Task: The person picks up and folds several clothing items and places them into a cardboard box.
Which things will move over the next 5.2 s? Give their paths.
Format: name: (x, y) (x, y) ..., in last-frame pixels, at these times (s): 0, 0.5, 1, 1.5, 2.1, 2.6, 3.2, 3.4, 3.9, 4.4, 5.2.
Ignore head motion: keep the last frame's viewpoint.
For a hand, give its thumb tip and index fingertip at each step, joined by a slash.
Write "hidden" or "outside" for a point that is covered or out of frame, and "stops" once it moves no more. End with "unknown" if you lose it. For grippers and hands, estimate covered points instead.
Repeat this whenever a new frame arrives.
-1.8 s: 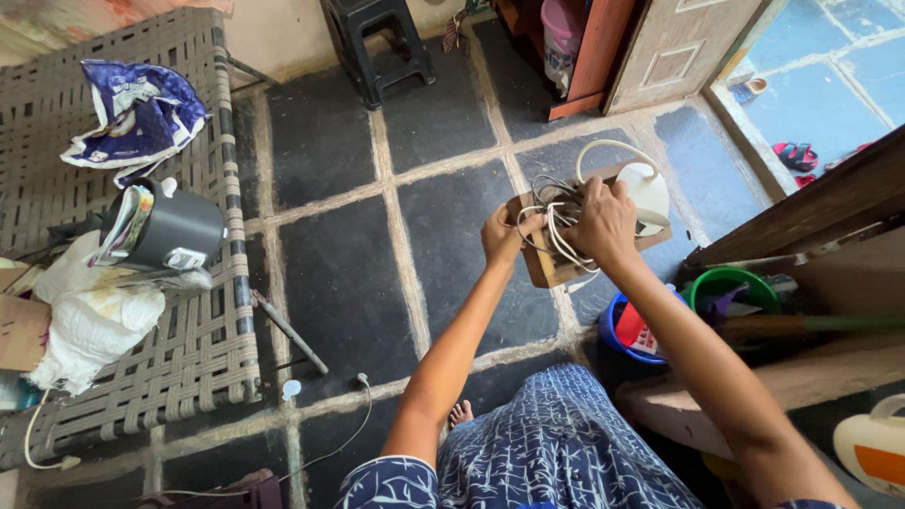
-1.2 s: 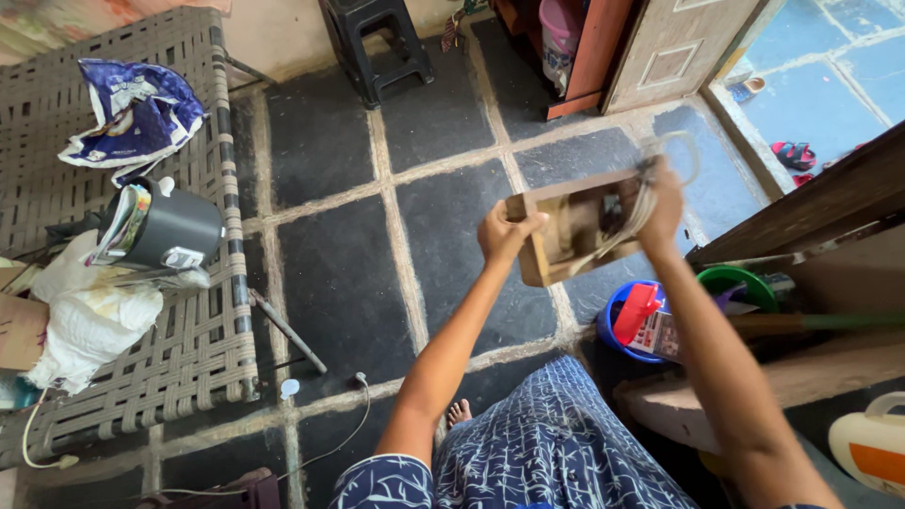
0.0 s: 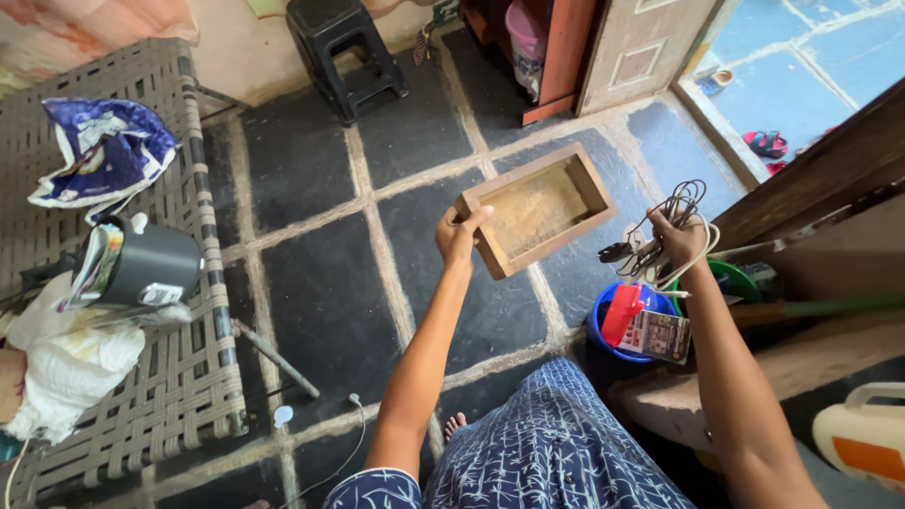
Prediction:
wooden box: (539, 211) (581, 168) (595, 67) (619, 85) (670, 213) (685, 285) (672, 315) (680, 332) (678, 323) stops
white gooseneck lamp with tangled cables: (662, 240) (669, 211) (644, 129) (682, 172) (746, 343) (714, 364) (726, 373) (728, 366) (713, 332) (675, 283) (418, 215)
left hand: (487, 210)/(477, 212) (526, 177)/(517, 177) (547, 83)/(537, 84) (591, 88)/(577, 89) (650, 226)/(649, 204) (684, 303)/(696, 307) (679, 339)/(687, 338) (647, 329)/(646, 329) (678, 303)/(686, 291) (615, 247)/(610, 236) (363, 231)/(336, 214)
right hand: (651, 212)/(654, 226) (658, 178)/(659, 190) (640, 94)/(628, 108) (671, 147)/(674, 152) (746, 312)/(746, 321) (717, 339)/(717, 345) (724, 349)/(725, 356) (727, 343)/(727, 350) (719, 316)/(708, 320) (685, 280)/(687, 283) (410, 193)/(409, 193)

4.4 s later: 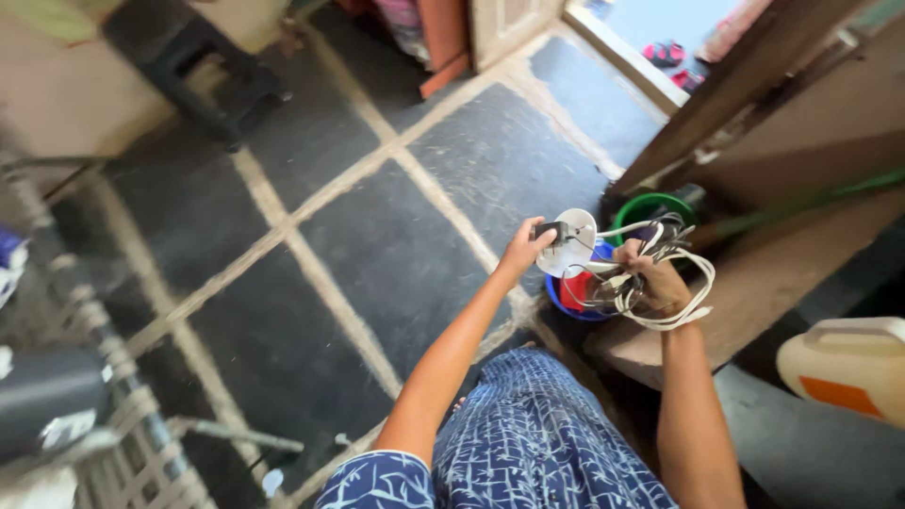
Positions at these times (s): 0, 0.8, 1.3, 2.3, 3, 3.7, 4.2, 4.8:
white gooseneck lamp with tangled cables: (622, 260) (314, 310) (245, 381) (165, 479) outside (141, 484) (218, 424) (450, 321)
left hand: (552, 233)/(545, 219) (252, 355)/(210, 343) (196, 433)/(126, 442) outside outside outside (225, 471)/outside (440, 404)/(340, 344)
right hand: (632, 262)/(635, 262) (295, 286)/(295, 285) (245, 372)/(215, 358) (152, 461)/(139, 453) outside outside/(46, 467) (200, 385)/(173, 368) (466, 254)/(429, 259)

